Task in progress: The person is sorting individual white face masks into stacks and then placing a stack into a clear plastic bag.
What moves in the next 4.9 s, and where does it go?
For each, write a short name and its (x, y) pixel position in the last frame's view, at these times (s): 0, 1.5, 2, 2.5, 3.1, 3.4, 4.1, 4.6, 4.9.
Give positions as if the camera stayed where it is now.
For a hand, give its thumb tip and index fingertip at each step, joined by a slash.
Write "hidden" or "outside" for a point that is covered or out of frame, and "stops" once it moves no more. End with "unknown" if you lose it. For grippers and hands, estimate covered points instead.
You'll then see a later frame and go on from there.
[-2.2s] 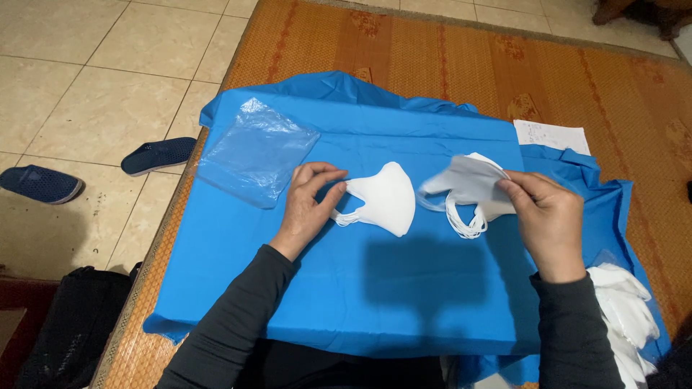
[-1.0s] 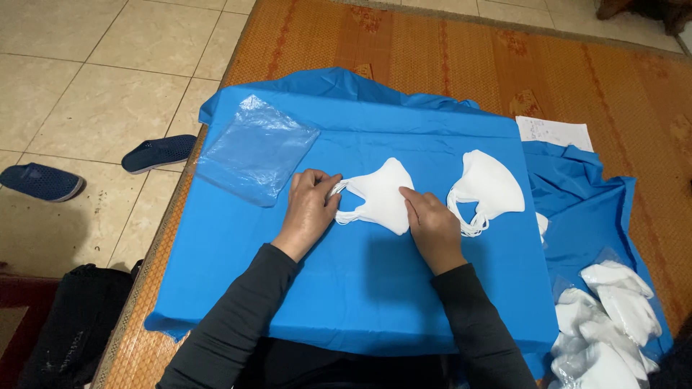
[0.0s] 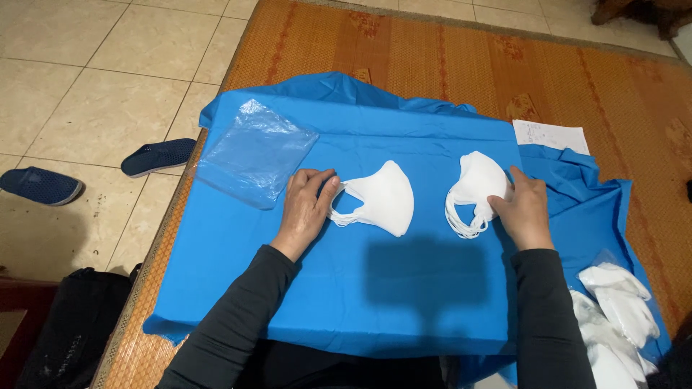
white face mask: (482, 184) (394, 184) (384, 194) stops
white face mask: hidden (482, 185) (482, 185) (482, 185) (482, 185) (481, 185) (480, 182) (483, 180) (445, 185)
left hand: (337, 181)/(333, 173) (353, 201)/(355, 170) (335, 187)/(338, 167) (334, 197)/(337, 179) (339, 184)/(331, 172) (339, 184)/(332, 173) (341, 188)/(333, 175) (342, 190)/(334, 175) (349, 196)/(345, 167)
right hand: (489, 199)/(514, 167) (404, 205)/(419, 189) (402, 204)/(405, 195) (398, 205)/(403, 195) (484, 193)/(492, 177) (497, 199)/(512, 176) (497, 199)/(506, 186) (505, 187)/(512, 175) (479, 187)/(477, 181)

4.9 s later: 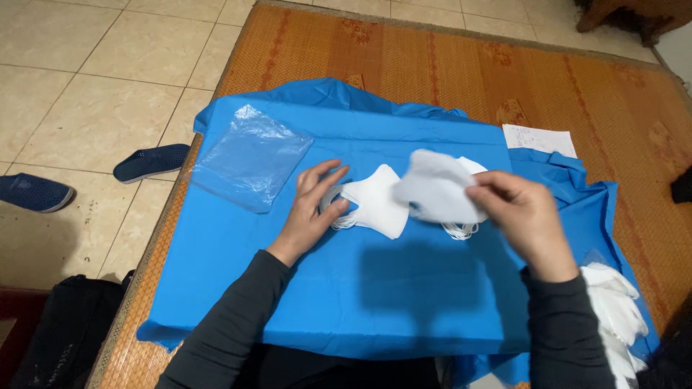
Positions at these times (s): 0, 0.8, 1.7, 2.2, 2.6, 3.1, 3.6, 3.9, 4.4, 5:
white face mask: (441, 188) (382, 200) (382, 201) (382, 201) (382, 201) (382, 201) (382, 201) hidden hidden hidden
white face mask: (470, 166) (470, 166) (470, 166) (481, 189) (479, 188) (481, 183) (452, 184) (394, 187) (383, 196) (381, 198)
left hand: (346, 199)/(343, 171) (338, 195)/(340, 174) (341, 192)/(334, 174) (340, 192)/(332, 175) (340, 192)/(334, 174) (342, 195)/(334, 176) (348, 200)/(339, 164) (341, 212)/(346, 160) (337, 193)/(339, 164) (338, 202)/(339, 176)
right hand: (474, 191)/(472, 184) (403, 214)/(413, 183) (482, 195)/(493, 174) (485, 204)/(505, 181) (486, 203)/(499, 188) (487, 205)/(508, 176) (477, 189)/(475, 183) (423, 196)/(420, 184) (404, 205)/(412, 179) (402, 206)/(400, 192)

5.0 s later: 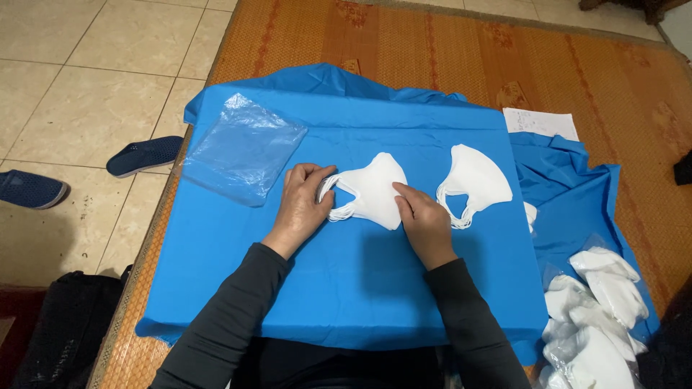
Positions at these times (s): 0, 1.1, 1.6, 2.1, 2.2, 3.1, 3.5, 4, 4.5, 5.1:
white face mask: (478, 177) (475, 179) (474, 179) (474, 177) (472, 175) (380, 186) (376, 192) stops
left hand: (333, 195)/(334, 168) (336, 184)/(328, 168) (337, 185)/(328, 168) (337, 186)/(329, 169) (337, 186)/(329, 170) (334, 181)/(334, 157) (337, 198)/(332, 171) (340, 193)/(329, 170) stops
right hand: (398, 198)/(396, 184) (484, 196)/(499, 165) (483, 195)/(498, 179) (491, 176)/(496, 150) (488, 176)/(487, 146) (401, 202)/(405, 179) (395, 205)/(395, 186) (462, 188)/(471, 170) (478, 191)/(500, 168) (477, 192)/(496, 175)

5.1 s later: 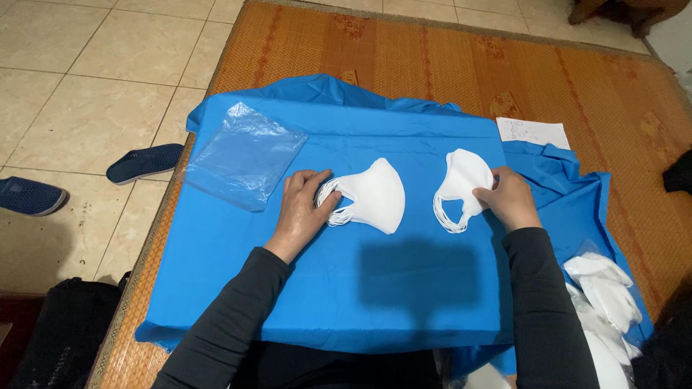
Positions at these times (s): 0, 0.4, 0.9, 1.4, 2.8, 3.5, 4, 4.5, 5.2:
white face mask: (468, 178) (470, 177) (466, 178) (462, 178) (376, 189) stops
right hand: (473, 193)/(491, 177) (473, 194)/(495, 163) (475, 196)/(488, 164) (481, 192)/(484, 164) (402, 194)/(401, 178) (414, 195)/(415, 180) (479, 187)/(497, 159) (476, 187)/(490, 164) (488, 178)/(491, 173)

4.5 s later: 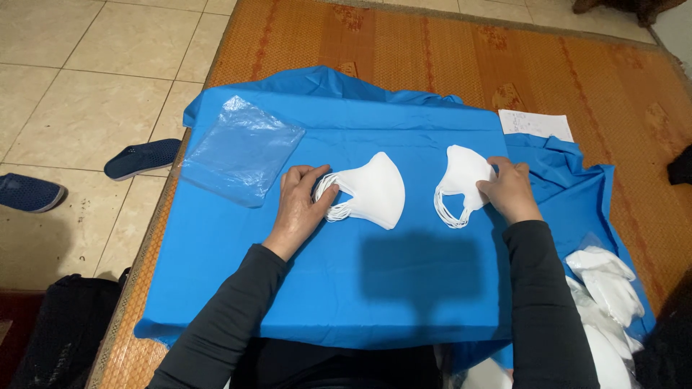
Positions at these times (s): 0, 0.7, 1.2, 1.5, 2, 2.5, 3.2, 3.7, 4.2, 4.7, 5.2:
white face mask: (467, 174) (462, 172) (389, 178) (382, 186) (375, 191) (376, 191) (378, 186) (378, 186) (378, 186) hidden hidden
white face mask: hidden hidden (475, 179) (475, 179) (475, 179) (475, 179) (469, 175) (470, 177) (415, 195) (382, 181) (378, 189)
left hand: (337, 189)/(328, 169) (340, 189)/(333, 163) (333, 185)/(329, 156) (330, 184)/(331, 165) (331, 188)/(332, 171) (331, 194)/(330, 171) (333, 180)/(323, 162) (333, 183)/(324, 164) (335, 195)/(338, 158) (333, 183)/(329, 154) (335, 190)/(333, 167)
right hand: (477, 184)/(491, 161) (489, 175)/(493, 170) (414, 191)/(421, 159) (404, 197)/(414, 169) (396, 199)/(397, 181) (399, 201)/(397, 186) (482, 187)/(491, 168) (483, 188)/(496, 172) (450, 187)/(445, 181) (403, 196)/(413, 164) (400, 199)/(401, 174)

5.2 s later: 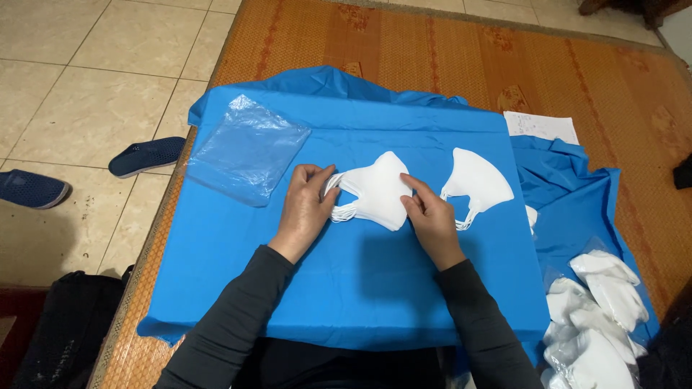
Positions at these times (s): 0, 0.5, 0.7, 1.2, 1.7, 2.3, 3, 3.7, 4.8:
white face mask: (479, 179) (479, 179) (479, 179) (469, 179) (468, 179) (447, 182) (382, 179) (376, 189) (378, 190)
left hand: (337, 190)/(335, 167) (336, 194)/(335, 170) (339, 188)/(329, 166) (335, 181)/(326, 165) (336, 184)/(330, 167) (340, 185)/(335, 159) (333, 184)/(332, 158) (330, 193)/(331, 170) (332, 181)/(320, 163)
right hand: (402, 199)/(404, 175) (401, 200)/(397, 183) (442, 190)/(444, 174) (481, 189)/(494, 167) (480, 190)/(490, 178) (476, 173)/(473, 165) (407, 187)/(417, 162) (398, 192)/(394, 179) (475, 187)/(486, 179)

